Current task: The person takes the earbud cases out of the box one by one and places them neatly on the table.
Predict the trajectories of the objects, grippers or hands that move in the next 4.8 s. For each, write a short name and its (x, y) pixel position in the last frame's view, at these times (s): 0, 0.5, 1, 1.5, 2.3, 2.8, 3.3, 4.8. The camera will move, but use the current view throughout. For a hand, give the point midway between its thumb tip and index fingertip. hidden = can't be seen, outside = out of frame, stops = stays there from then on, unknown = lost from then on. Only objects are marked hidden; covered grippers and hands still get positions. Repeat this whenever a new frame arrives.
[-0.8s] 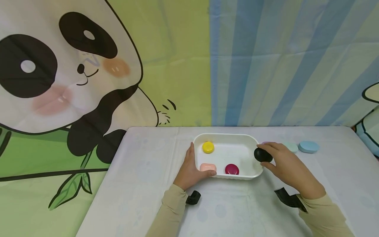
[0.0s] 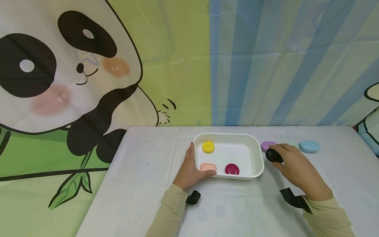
right hand: (271, 156) (270, 159) (268, 162) (268, 163) (265, 157) (252, 154) (231, 158) (207, 167)

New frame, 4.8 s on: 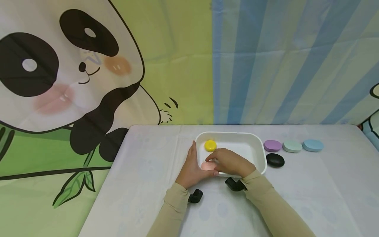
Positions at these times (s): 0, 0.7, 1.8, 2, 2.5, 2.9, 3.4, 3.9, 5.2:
peach pink earbud case: (208, 166) (209, 166) (218, 160) (220, 159) (228, 156) (236, 154) (247, 153) (261, 154) (292, 158)
right hand: (210, 166) (204, 170) (220, 164) (222, 162) (227, 159) (236, 156) (247, 156) (260, 158) (293, 160)

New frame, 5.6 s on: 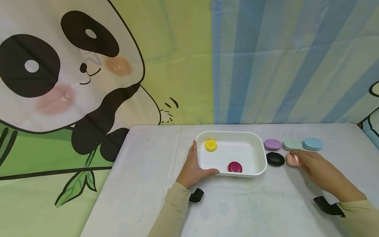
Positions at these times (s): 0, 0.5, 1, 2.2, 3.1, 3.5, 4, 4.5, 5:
right hand: (292, 159) (292, 160) (291, 159) (278, 153) (244, 155) (237, 159) (233, 167) stops

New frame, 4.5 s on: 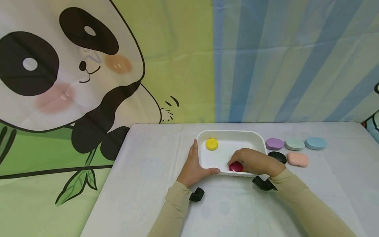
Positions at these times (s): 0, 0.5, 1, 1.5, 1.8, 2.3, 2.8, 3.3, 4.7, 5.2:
crimson round earbud case: (236, 167) (236, 166) (236, 164) (240, 159) (245, 157) (254, 156) (266, 155) (277, 154) (316, 155) (321, 159)
right hand: (233, 168) (233, 168) (234, 166) (238, 161) (244, 160) (252, 158) (264, 158) (275, 155) (314, 157) (320, 161)

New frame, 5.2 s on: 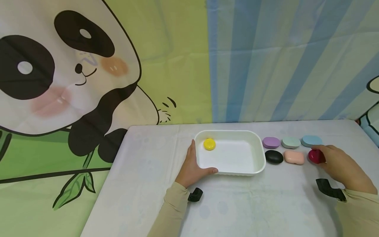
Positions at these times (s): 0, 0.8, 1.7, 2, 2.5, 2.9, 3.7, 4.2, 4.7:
right hand: (316, 159) (318, 159) (290, 149) (276, 146) (253, 147) (239, 148) (215, 151) (209, 152) (208, 153)

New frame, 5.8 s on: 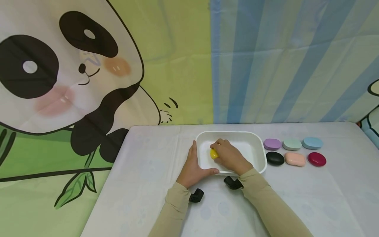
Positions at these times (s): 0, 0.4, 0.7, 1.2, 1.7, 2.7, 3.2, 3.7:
yellow round earbud case: (214, 153) (217, 152) (220, 152) (226, 152) (234, 153) (261, 161) (274, 168) hidden
right hand: (212, 154) (214, 153) (216, 153) (223, 154) (231, 155) (257, 165) (269, 171) unknown

